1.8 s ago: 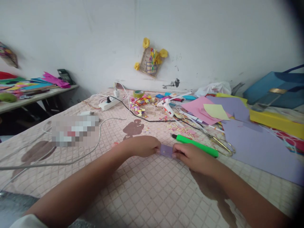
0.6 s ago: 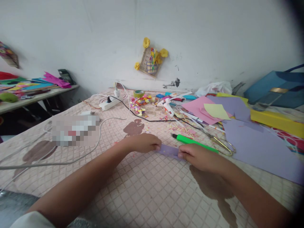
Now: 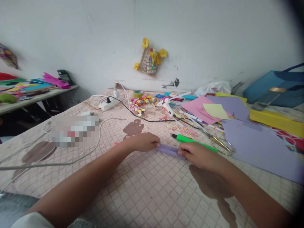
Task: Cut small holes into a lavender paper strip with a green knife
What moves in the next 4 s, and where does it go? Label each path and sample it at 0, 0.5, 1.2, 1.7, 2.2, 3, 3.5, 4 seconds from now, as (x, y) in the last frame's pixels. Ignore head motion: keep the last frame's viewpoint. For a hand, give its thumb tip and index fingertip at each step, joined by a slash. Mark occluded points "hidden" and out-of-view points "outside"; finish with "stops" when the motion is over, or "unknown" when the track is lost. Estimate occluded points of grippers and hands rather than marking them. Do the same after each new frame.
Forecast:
lavender paper strip with holes: (169, 151) (169, 150) (175, 153) (174, 152) (173, 152) (173, 153) (173, 153) (170, 154)
left hand: (157, 146)/(154, 151) (157, 145)/(156, 150) (168, 154)/(168, 154) (165, 155)/(165, 157) (165, 155)/(167, 156) (165, 154)/(166, 155) (168, 152)/(168, 154) (166, 160)/(162, 160)
right hand: (179, 153)/(186, 159) (179, 152)/(184, 157) (179, 152)/(183, 157) (178, 152)/(182, 158) (178, 152)/(173, 147) (177, 153)/(175, 158) (179, 153)/(177, 159) (180, 160)/(176, 163)

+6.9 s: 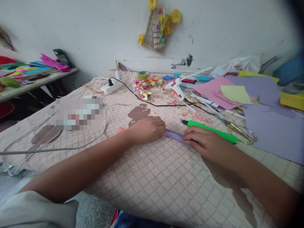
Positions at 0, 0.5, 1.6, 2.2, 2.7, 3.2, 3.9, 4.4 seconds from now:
lavender paper strip with holes: (176, 136) (176, 137) (175, 137) (168, 137) (171, 137) (170, 136) (171, 136) (177, 137)
left hand: (166, 134)/(165, 133) (168, 134)/(168, 135) (168, 139)/(167, 138) (153, 134)/(151, 134) (92, 115)/(88, 105) (138, 153)/(139, 149) (163, 135)/(163, 135) (163, 134)/(162, 134)

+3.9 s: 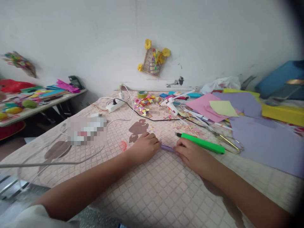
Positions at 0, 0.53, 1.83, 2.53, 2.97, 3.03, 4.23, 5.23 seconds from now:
lavender paper strip with holes: (168, 149) (172, 149) (170, 150) (172, 149) (173, 150) (173, 150) (175, 165) (176, 164)
left hand: (160, 148)/(161, 147) (160, 147)/(159, 147) (164, 149)/(164, 150) (161, 144)/(168, 148) (161, 144)/(166, 149) (161, 144)/(165, 149) (164, 161)/(166, 162) (166, 165)/(174, 158)
right hand: (179, 151)/(176, 156) (183, 153)/(178, 153) (182, 155)/(174, 154) (180, 149)/(173, 152) (182, 152)/(176, 155) (181, 153)/(176, 155) (184, 164)/(180, 165) (184, 170)/(180, 167)

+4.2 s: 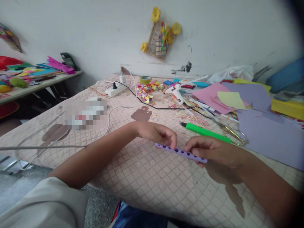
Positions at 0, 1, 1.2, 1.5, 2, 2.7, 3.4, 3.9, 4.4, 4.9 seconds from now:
lavender paper strip with holes: (181, 153) (183, 152) (182, 145) (183, 135) (182, 128) (182, 129) (182, 129) (184, 130) (186, 131) (185, 132)
left hand: (169, 149)/(171, 150) (172, 152)/(180, 146) (172, 147)/(174, 142) (176, 138)/(175, 136) (174, 138)/(174, 128) (178, 133)/(171, 127) (178, 134)/(171, 138) (177, 132)/(180, 125) (173, 131)/(179, 131) (182, 133)/(176, 131)
right hand: (191, 152)/(186, 153) (192, 158)/(187, 155) (189, 153)/(185, 142) (189, 141)/(190, 137) (197, 127)/(199, 115) (194, 129)/(194, 133) (191, 131)/(193, 130) (195, 130)/(197, 126) (199, 126)/(198, 132) (194, 130)/(195, 132)

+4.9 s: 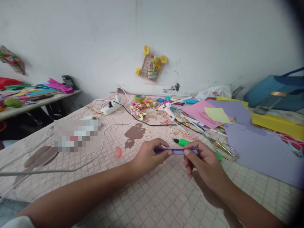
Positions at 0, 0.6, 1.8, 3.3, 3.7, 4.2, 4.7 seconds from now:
left hand: (173, 152)/(169, 150) (176, 155)/(170, 154) (174, 162)/(173, 150) (171, 157)/(173, 157) (169, 155)/(170, 155) (168, 158)/(173, 157) (170, 163)/(171, 159)
right hand: (183, 149)/(185, 150) (180, 157)/(176, 155) (183, 155)/(180, 152) (184, 161)/(179, 157) (185, 160)/(180, 154) (186, 162)/(180, 157) (184, 164)/(180, 156)

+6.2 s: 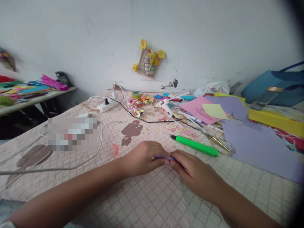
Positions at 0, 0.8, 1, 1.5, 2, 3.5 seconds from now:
lavender paper strip with holes: (170, 158) (170, 156) (171, 152) stops
left hand: (169, 163)/(170, 162) (167, 159)/(166, 156) (165, 151)/(164, 149) (163, 149)/(162, 146) (161, 151)/(158, 149) (163, 150)/(158, 153)
right hand: (169, 162)/(168, 165) (173, 158)/(179, 171) (176, 155)/(182, 167) (176, 154)/(181, 168) (176, 158)/(169, 152) (178, 157)/(174, 159)

